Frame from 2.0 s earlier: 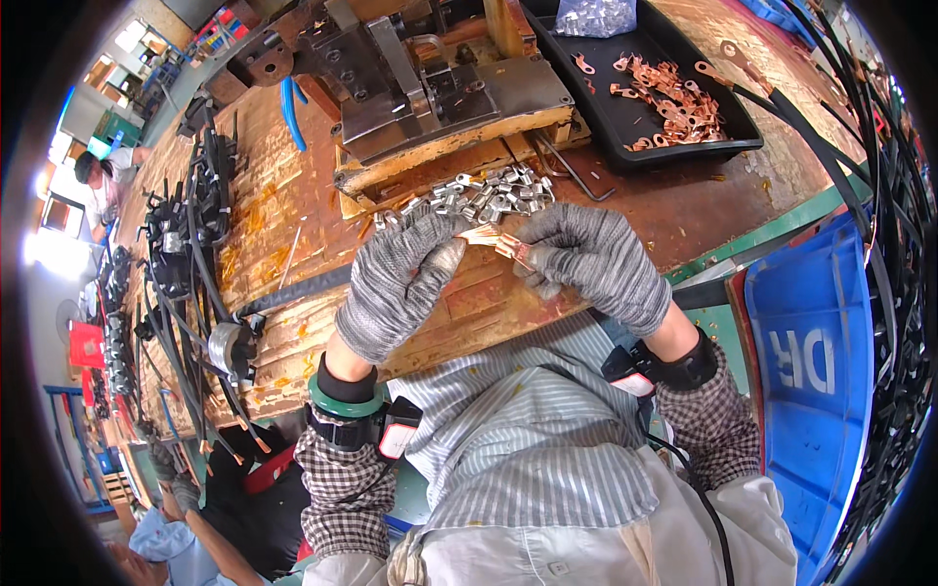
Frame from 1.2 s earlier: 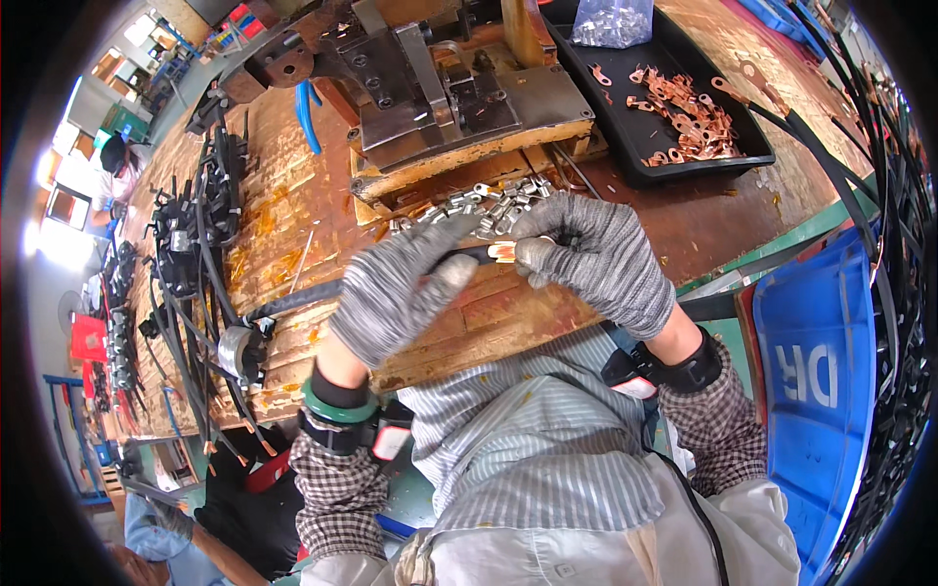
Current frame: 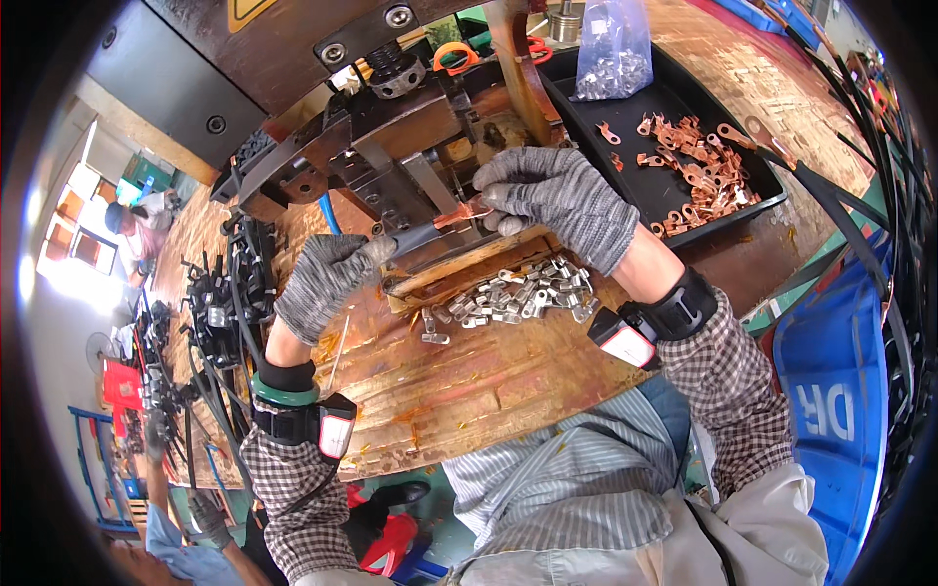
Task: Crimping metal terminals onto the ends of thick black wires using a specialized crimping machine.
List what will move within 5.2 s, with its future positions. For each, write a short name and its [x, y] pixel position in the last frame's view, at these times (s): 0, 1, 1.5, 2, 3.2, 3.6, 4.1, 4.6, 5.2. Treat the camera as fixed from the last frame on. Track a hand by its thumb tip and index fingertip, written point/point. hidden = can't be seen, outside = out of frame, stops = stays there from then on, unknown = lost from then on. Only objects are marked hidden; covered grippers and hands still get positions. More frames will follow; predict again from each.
black cable assembly with silver coil: [407, 240] [405, 238] [403, 240] [441, 292] [329, 374] [325, 430] [418, 384] [637, 331] hidden
copper ring terminal: [462, 214] [470, 196] [473, 196] [510, 276] [556, 289] [580, 271] [605, 285] [795, 333] hidden
left hand: [386, 252]/[381, 268] [376, 253]/[381, 245] [382, 245]/[385, 244] [417, 303]/[411, 306] [503, 322]/[502, 301] [413, 366]/[371, 330] [347, 445]/[324, 427] [584, 304]/[586, 240] [628, 582]/[741, 388]
right hand: [492, 192]/[481, 183] [499, 164]/[494, 164] [576, 170]/[566, 170] [543, 272]/[541, 295] [564, 299]/[560, 296] [572, 271]/[566, 267] [591, 306]/[588, 277] [398, 461]/[400, 432] unknown

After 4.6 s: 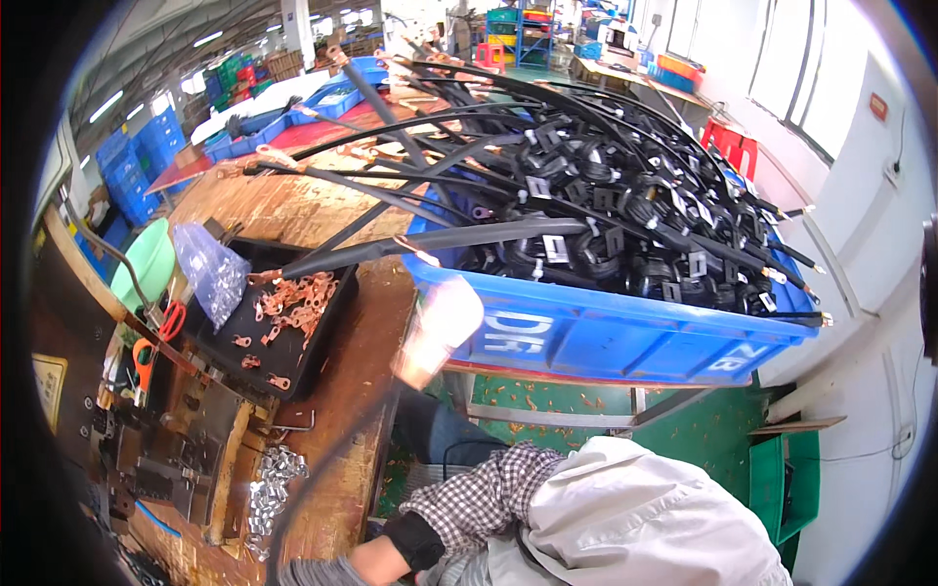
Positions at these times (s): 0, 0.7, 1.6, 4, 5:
black cable assembly with silver coil: [330, 454] [604, 186] [536, 170] hidden hidden
copper ring terminal: [437, 330] hidden [264, 162] hidden hidden
left hand: [266, 474]/[247, 437] [263, 581]/[267, 459] [493, 279]/[484, 255] outside/[192, 583] outside
right hand: outside [515, 12]/outside [560, 184]/[579, 174] [505, 287]/[482, 264] [341, 525]/[335, 520]

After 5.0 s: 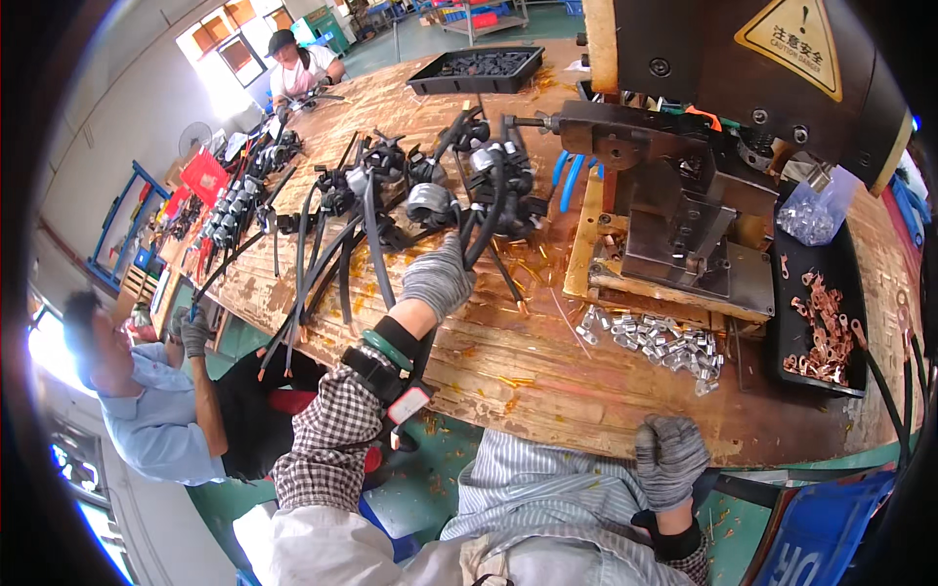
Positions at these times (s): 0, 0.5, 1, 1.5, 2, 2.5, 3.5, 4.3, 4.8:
black cable assembly with thick lead: [495, 183] [538, 180] stops
black cable assembly with silver coil: [429, 205] [440, 208] [432, 217] [453, 208] [476, 197] [489, 190] [478, 186] stops
black cable assembly with plastic housing: hidden [467, 138] [471, 136] [540, 122] [514, 136] stops
black cable assembly with plastic housing: hidden hidden hidden hidden hidden hidden [383, 226] [412, 218] [412, 218]
left hand: [465, 271]/[446, 242] [456, 205]/[436, 194] [459, 163]/[430, 156] [528, 143]/[520, 120] [447, 197]/[461, 176] [488, 199]/[490, 177] [406, 232]/[386, 220] [439, 205]/[412, 196] [359, 176]/[365, 153]

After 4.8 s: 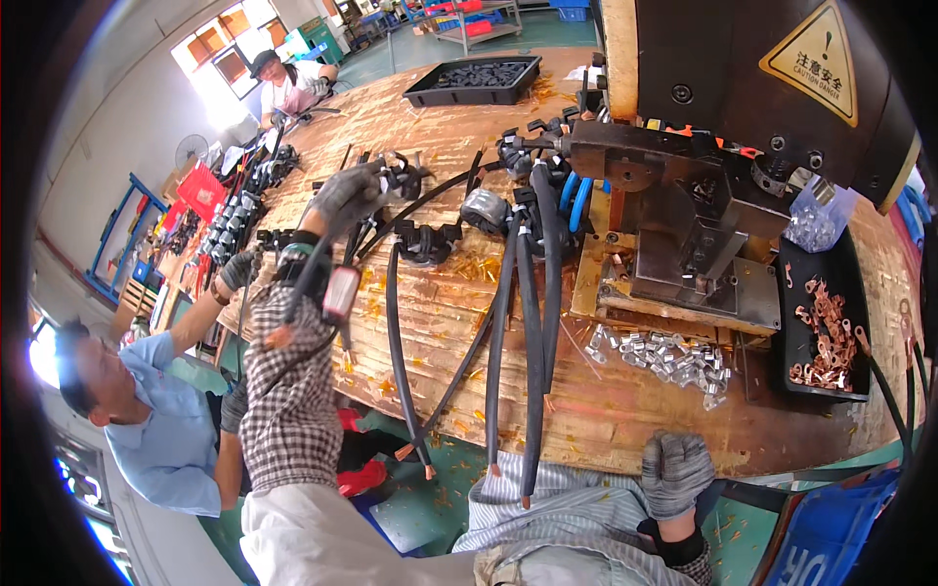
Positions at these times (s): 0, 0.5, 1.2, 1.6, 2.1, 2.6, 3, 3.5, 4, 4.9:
black cable assembly with plastic housing: [425, 242] [425, 242] [447, 238] [460, 229] [448, 212] [439, 191] [475, 154] [487, 153] [478, 153] [478, 153]
black cable assembly with plastic housing: [396, 179] [408, 201] [423, 205] [451, 201] [439, 194] [435, 177] [472, 143] [481, 147] [471, 148] [471, 148]
black cable assembly with silver coil: [385, 193] [385, 193] [385, 193] [385, 193] [385, 193] [385, 193] [385, 193] [385, 193] [393, 191] [452, 197]
left hand: [373, 190]/[379, 166] [388, 246]/[383, 216] [435, 251]/[421, 216] [447, 255]/[444, 205] [452, 222]/[443, 189] [435, 203]/[430, 188] [462, 155]/[460, 142] [491, 160]/[480, 150] [412, 242]/[368, 191] [456, 243]/[429, 226]

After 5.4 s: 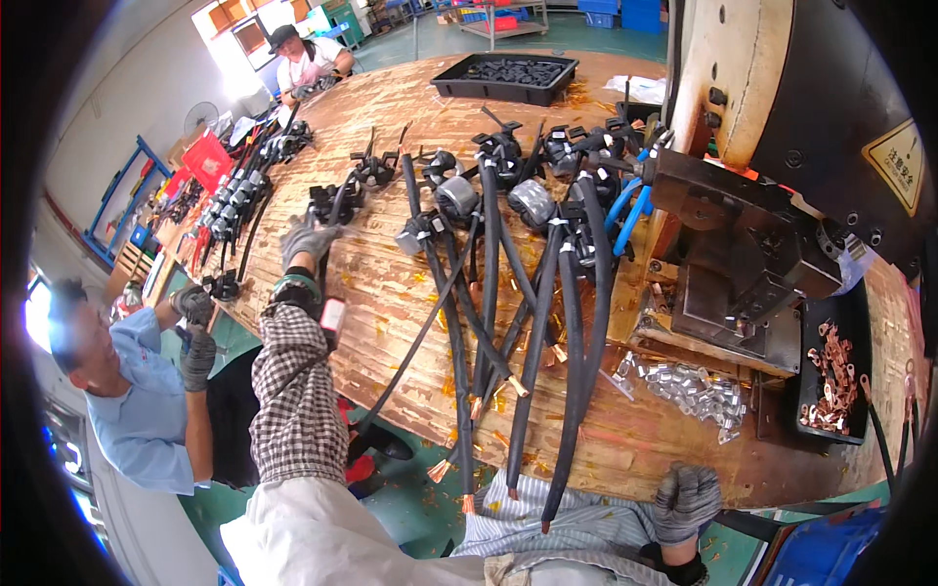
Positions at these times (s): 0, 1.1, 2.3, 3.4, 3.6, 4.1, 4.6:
black cable assembly with thick lead: [595, 212] [595, 212] [539, 219] [561, 221] stops
black cable assembly with plastic housing: [334, 202] [411, 171] [403, 181] stops
left hand: [340, 234]/[291, 214] [432, 185]/[423, 200] [450, 395]/[439, 374] [456, 327]/[453, 309] [437, 326]/[437, 312] [406, 283]/[405, 306] [427, 313]/[424, 320]

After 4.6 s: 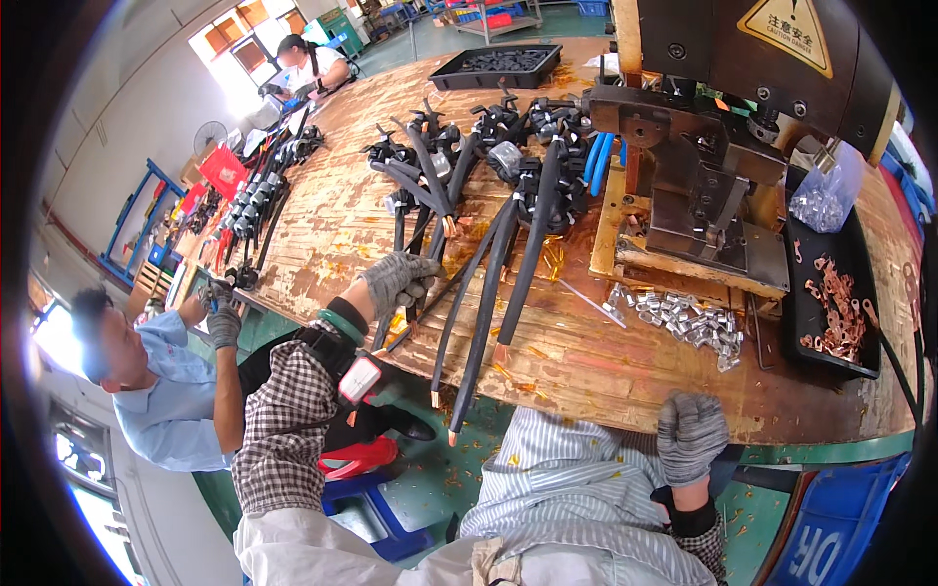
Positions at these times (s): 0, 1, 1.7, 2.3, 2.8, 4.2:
black cable assembly with silver coil: [504, 161] [504, 161] [504, 161] [504, 161] [504, 161] [308, 73]
left hand: [435, 267]/[433, 274] [431, 246]/[431, 252] [414, 247]/[422, 260] [386, 257]/[385, 276] [461, 167]/[468, 156] [281, 93]/[282, 52]

